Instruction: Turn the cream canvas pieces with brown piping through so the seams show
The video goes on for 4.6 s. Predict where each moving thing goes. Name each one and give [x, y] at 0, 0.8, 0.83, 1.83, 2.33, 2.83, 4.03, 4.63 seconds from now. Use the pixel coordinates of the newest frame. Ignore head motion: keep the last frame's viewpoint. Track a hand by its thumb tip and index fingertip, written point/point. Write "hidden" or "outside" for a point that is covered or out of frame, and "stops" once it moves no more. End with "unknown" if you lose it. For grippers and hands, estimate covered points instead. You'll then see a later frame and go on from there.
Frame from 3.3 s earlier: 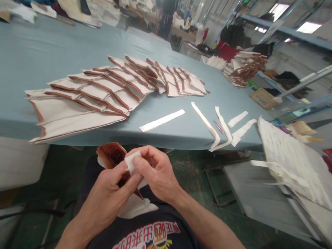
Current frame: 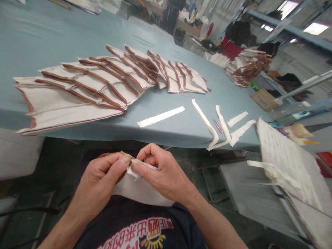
cream canvas piece with brown piping: [136, 184] [133, 184] [133, 184] [127, 184] [124, 184] [127, 189] [129, 197] [132, 200]
white fabric strip: [133, 172] [131, 175] [131, 175] [131, 173] [130, 181] [131, 182] [119, 217] [116, 218]
left hand: [131, 157]/[123, 180] [123, 163]/[127, 176] [124, 165]/[127, 177] [127, 168]/[131, 174] [119, 176]/[127, 175] [132, 173]/[128, 178] [113, 183]/[113, 189] [120, 186]/[114, 195]
right hand: [130, 166]/[138, 166] [127, 167]/[136, 168] [126, 168]/[136, 169] [126, 169]/[134, 170] [122, 174]/[134, 172] [125, 177]/[135, 173] [119, 178]/[114, 189] [123, 181]/[120, 189]

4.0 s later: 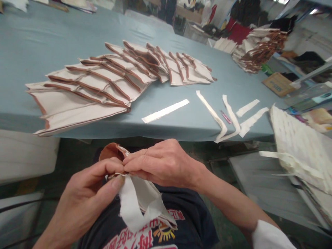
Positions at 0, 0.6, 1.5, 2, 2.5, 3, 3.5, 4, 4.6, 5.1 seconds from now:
cream canvas piece with brown piping: [139, 188] [142, 191] [151, 193] [151, 189] [149, 186] [148, 182] [144, 180] [143, 184] stops
white fabric strip: [131, 206] [129, 207] [143, 204] [143, 198] [147, 191] [157, 193] [151, 199] [148, 204] [152, 207] [154, 210]
left hand: [123, 176]/[123, 182] [129, 178]/[125, 187] [139, 174]/[134, 183] [141, 168]/[137, 178] [133, 161]/[134, 173] [140, 169]/[141, 172] [124, 180]/[141, 179] [130, 183]/[135, 180] [135, 184]/[130, 196] [142, 183]/[136, 196]
right hand: [127, 170]/[124, 181] [131, 174]/[130, 181] [147, 165]/[144, 169] [148, 164]/[146, 167] [148, 162]/[147, 163] [146, 172]/[151, 169] [143, 172]/[149, 176] [141, 177]/[153, 181] [146, 179]/[148, 185] [147, 180]/[148, 180]

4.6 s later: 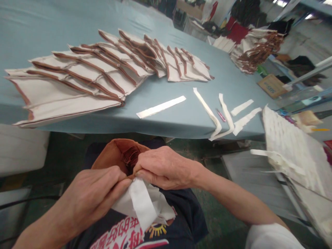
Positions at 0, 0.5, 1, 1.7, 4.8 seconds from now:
cream canvas piece with brown piping: [130, 181] [132, 180] [133, 180] [138, 181] hidden
white fabric strip: [143, 203] [144, 205] [149, 210] [136, 208] hidden
left hand: [126, 180]/[120, 192] [132, 178]/[126, 191] [132, 184]/[120, 203] [120, 167]/[109, 192] outside
right hand: [136, 174]/[139, 180] [139, 176]/[140, 176] [135, 183]/[141, 184] [129, 174]/[133, 180] unknown

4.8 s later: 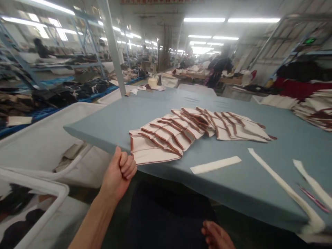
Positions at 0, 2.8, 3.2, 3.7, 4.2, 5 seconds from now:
left hand: [126, 143]/[132, 154] [189, 219]/[235, 235] [189, 222]/[220, 243] [181, 215]/[229, 225] [168, 205]/[214, 219] [169, 211]/[211, 225]

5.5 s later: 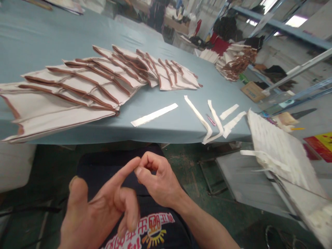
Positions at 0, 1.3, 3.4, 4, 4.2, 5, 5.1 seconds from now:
cream canvas piece with brown piping: [51, 115] [51, 115] outside [90, 180] [104, 172] [125, 177] [127, 179]
left hand: [77, 175]/[139, 166] [90, 161]/[108, 163] [104, 170]/[112, 162] unknown
right hand: [137, 170]/[144, 175] [161, 135]/[141, 158] [107, 178]/[81, 151] [139, 170]/[124, 170] [146, 170]/[134, 169] [112, 194]/[131, 179] [114, 194]/[131, 178]

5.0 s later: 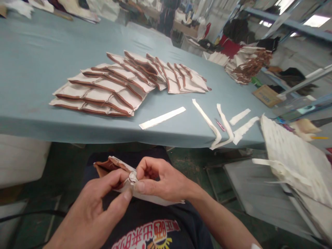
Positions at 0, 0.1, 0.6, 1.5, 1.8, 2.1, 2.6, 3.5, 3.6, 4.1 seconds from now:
cream canvas piece with brown piping: [136, 182] [138, 184] [137, 186] [125, 182] [122, 187] [125, 185] [144, 171] [125, 157] [126, 158] [137, 163]
left hand: [130, 185]/[131, 194] [129, 183]/[129, 196] [130, 179]/[133, 186] [127, 171]/[123, 189] [118, 165]/[121, 180] [116, 165]/[122, 180] [134, 159]/[131, 171] [126, 146]/[124, 154] [128, 144]/[124, 151] [143, 134]/[142, 125]
right hand: [123, 199]/[140, 182] [125, 199]/[140, 182] [123, 184]/[141, 178] [126, 176]/[133, 176] [119, 185]/[130, 182] [123, 187]/[134, 181] [134, 177]/[140, 169] [146, 125]/[146, 128] [147, 124]/[146, 128] [150, 123]/[149, 127]

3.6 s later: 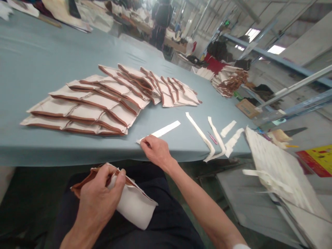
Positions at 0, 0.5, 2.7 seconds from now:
cream canvas piece with brown piping: [122, 196] [130, 194] [134, 184]
left hand: [122, 171]/[118, 179] [138, 154]/[137, 143] [146, 152]/[143, 140]

